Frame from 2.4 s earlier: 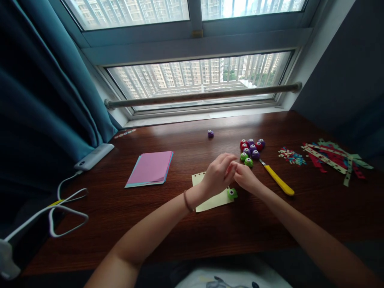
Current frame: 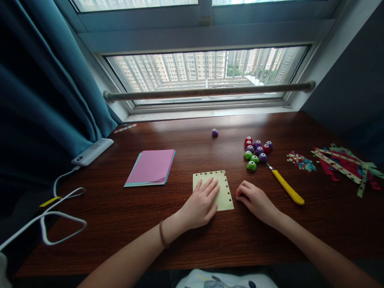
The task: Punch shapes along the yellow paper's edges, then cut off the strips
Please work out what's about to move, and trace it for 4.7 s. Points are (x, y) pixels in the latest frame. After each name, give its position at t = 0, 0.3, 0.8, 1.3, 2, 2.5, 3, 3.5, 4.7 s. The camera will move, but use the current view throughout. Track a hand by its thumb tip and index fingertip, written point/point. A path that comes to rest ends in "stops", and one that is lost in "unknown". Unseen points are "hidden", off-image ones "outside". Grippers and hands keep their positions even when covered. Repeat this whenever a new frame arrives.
green craft punch: (251, 166) (251, 166) (251, 166) (251, 166) (251, 166) (252, 158) stops
purple craft punch: (215, 133) (215, 133) (215, 133) (215, 133) (215, 133) (215, 133) (215, 133) (213, 134) (246, 180)
yellow paper with punched edges: (213, 190) (213, 190) (213, 190) (213, 190) (213, 190) (213, 190) (213, 190) (213, 190) (220, 180)
tiny yellow paper cutout: (236, 199) (236, 199) (254, 177) (313, 151) hidden hidden hidden hidden hidden
left hand: (215, 206)/(222, 188) (215, 205)/(222, 188) (215, 206)/(222, 188) (214, 205)/(222, 188) (214, 205)/(222, 188) (215, 205)/(222, 190) (215, 205)/(222, 190) (216, 207)/(222, 190) (227, 195)/(231, 182)
right hand: (239, 196)/(239, 199) (239, 196)/(239, 198) (257, 177)/(257, 178) (320, 151)/(315, 149) (249, 176)/(244, 175) (247, 167)/(243, 168) (226, 160)/(221, 160) (214, 137)/(212, 131) (248, 185)/(246, 179)

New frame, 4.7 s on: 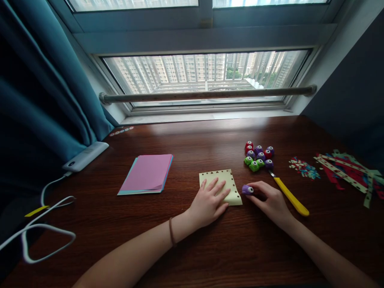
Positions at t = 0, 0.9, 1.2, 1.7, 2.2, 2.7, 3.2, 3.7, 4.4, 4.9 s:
purple craft punch: (247, 190) (247, 197) (246, 196) (245, 196) (244, 198) (243, 199) (242, 198) stops
right hand: (249, 195)/(247, 188) (248, 200)/(248, 197) (246, 200)/(246, 195) (248, 200)/(246, 195) (247, 202)/(244, 197) (247, 202)/(243, 197) (246, 202)/(242, 195) (243, 202)/(240, 196) (243, 203)/(240, 194) (241, 204)/(241, 190)

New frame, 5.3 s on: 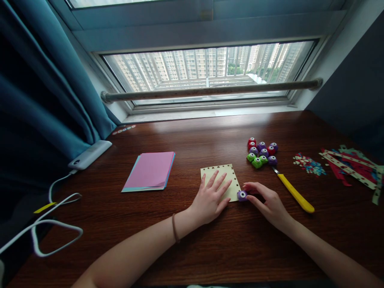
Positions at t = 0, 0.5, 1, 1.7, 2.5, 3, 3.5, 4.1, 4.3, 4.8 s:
right hand: (248, 195)/(245, 188) (249, 196)/(245, 189) (249, 195)/(245, 188) (246, 200)/(244, 186) (245, 200)/(243, 187) (254, 189)/(249, 182) (251, 173)/(246, 170) (234, 168)/(234, 161) (235, 169)/(233, 161) (235, 172)/(231, 164)

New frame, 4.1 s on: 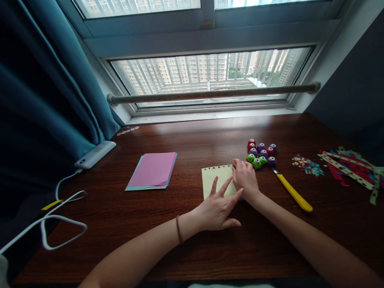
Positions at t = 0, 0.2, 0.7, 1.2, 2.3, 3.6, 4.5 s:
purple craft punch: (242, 197) (242, 197) (241, 197) (241, 197) (242, 195) (257, 171) (257, 171)
left hand: (243, 227)/(242, 191) (243, 228)/(242, 190) (243, 228)/(242, 190) (243, 225)/(242, 189) (227, 202)/(236, 185) (227, 198)/(233, 181) (228, 199)/(231, 180)
right hand: (234, 168)/(234, 161) (235, 169)/(233, 161) (235, 172)/(231, 164) (235, 169)/(232, 164) (246, 198)/(241, 192) (254, 179)/(255, 179) (242, 195)/(243, 197)

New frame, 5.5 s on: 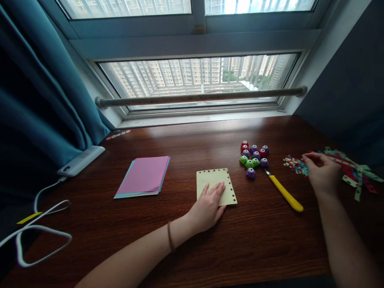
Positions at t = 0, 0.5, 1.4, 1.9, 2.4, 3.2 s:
left hand: (224, 207)/(226, 185) (224, 206)/(227, 185) (238, 253)/(245, 240) (254, 286)/(251, 273) (251, 287)/(249, 274) (252, 281)/(251, 270)
right hand: (304, 157)/(305, 155) (307, 156)/(302, 154) (248, 183)/(241, 182) (189, 218)/(178, 214) (224, 181)/(223, 176) (302, 161)/(306, 156)

